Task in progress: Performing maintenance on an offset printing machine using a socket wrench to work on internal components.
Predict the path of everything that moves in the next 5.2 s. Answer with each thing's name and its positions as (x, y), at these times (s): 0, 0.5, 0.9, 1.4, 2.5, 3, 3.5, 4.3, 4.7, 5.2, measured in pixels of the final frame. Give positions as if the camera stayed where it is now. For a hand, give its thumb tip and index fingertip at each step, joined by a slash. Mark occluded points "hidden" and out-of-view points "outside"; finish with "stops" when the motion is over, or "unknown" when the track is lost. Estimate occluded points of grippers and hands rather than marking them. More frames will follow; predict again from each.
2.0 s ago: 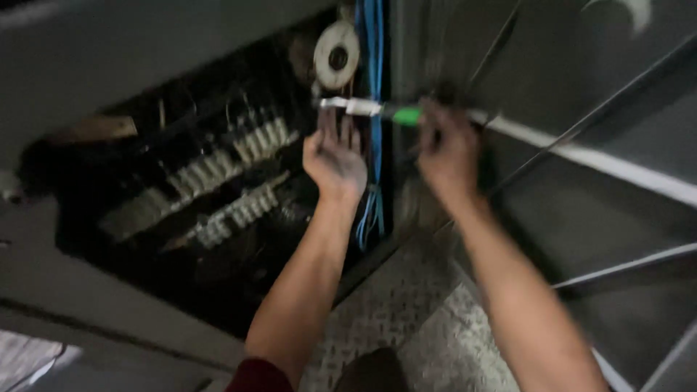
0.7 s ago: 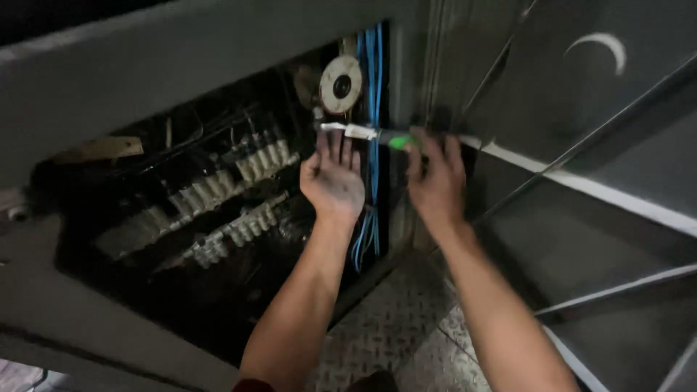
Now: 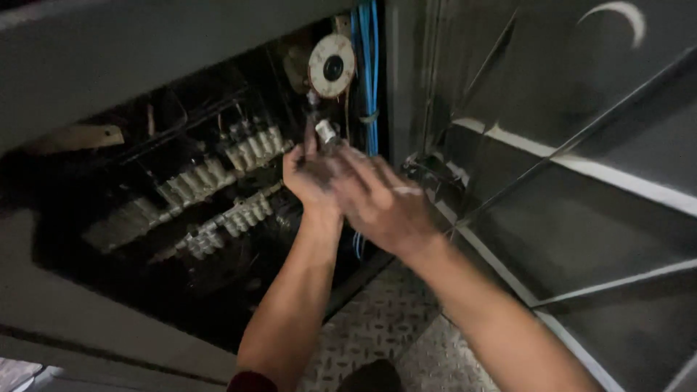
socket wrench with green and black handle: (333, 146) (375, 125) (313, 157) (348, 145) (323, 154) (380, 121) (316, 162) (359, 141) (368, 139) (307, 162)
left hand: (298, 148)/(315, 119) (302, 146)/(312, 114) (294, 155)/(311, 124) (302, 150)/(321, 119) (296, 154)/(311, 126) (309, 148)/(319, 116) (298, 157)/(313, 123) (300, 150)/(317, 120) (300, 150)/(315, 117) (301, 165)/(309, 136)
right hand: (338, 188)/(328, 160) (416, 138)/(413, 117) (298, 203)/(296, 182) (374, 182)/(361, 168) (318, 203)/(310, 181) (425, 134)/(415, 117) (303, 218)/(303, 193) (380, 180)/(373, 170) (392, 163)/(390, 142) (278, 220)/(282, 202)

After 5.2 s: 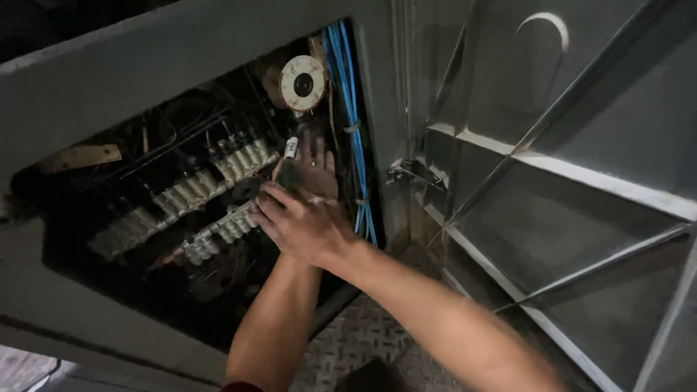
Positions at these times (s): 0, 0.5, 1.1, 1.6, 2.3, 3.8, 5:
socket wrench with green and black handle: (288, 164) (325, 150) (323, 151) (282, 161) (343, 135) (347, 133) (322, 151)
left hand: (287, 169)/(295, 142) (290, 156)/(302, 131) (290, 158)/(302, 130) (292, 165)/(298, 137) (290, 158)/(299, 128) (293, 155)/(300, 125) (296, 158)/(300, 131)
right hand: (262, 217)/(266, 202) (337, 194)/(325, 180) (337, 178)/(338, 167) (265, 207)/(261, 194) (386, 137)/(381, 125) (388, 143)/(382, 132) (344, 183)/(337, 174)

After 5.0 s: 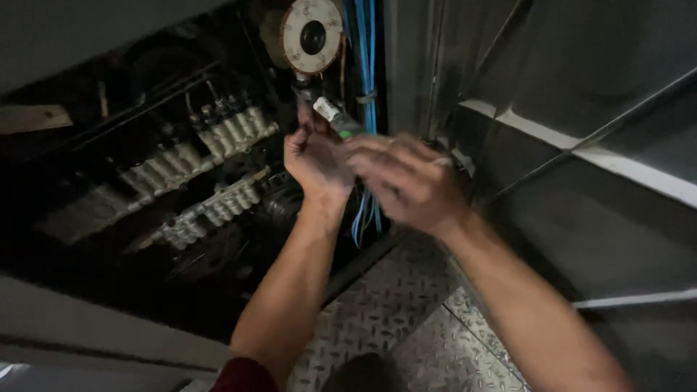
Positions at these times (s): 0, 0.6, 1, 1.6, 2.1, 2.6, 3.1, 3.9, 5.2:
socket wrench with green and black handle: (341, 123) (310, 142) (279, 142) (369, 96) (284, 144) (312, 126) (346, 110) (323, 126) (318, 126)
left hand: (303, 126)/(310, 93) (294, 132)/(306, 97) (282, 134)/(304, 97) (297, 127)/(310, 89) (291, 133)/(307, 100) (294, 129)/(305, 106) (289, 128)/(301, 90) (297, 130)/(306, 96) (291, 134)/(308, 94)
right hand: (366, 166)/(359, 155) (311, 193)/(315, 169) (259, 206)/(256, 186) (425, 104)/(416, 91) (273, 210)/(275, 183) (330, 178)/(323, 163) (391, 142)/(398, 117) (340, 178)/(334, 159) (337, 163)/(331, 147)

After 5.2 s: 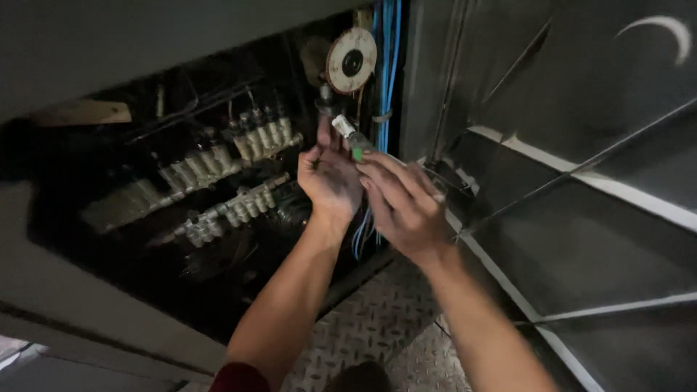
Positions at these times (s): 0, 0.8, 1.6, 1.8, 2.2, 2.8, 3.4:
socket wrench with green and black handle: (354, 140) (321, 162) (390, 122) (357, 149) (297, 160) (370, 135) (368, 146)
left hand: (315, 148)/(331, 113) (306, 154)/(321, 126) (324, 149)/(329, 115) (313, 151)/(324, 117) (304, 162)/(315, 130) (303, 147)/(325, 116) (347, 138)/(338, 115)
right hand: (368, 174)/(365, 160) (305, 211)/(314, 190) (433, 137)/(426, 125) (378, 180)/(385, 164) (274, 218)/(279, 198) (409, 157)/(415, 142) (373, 171)/(388, 160)

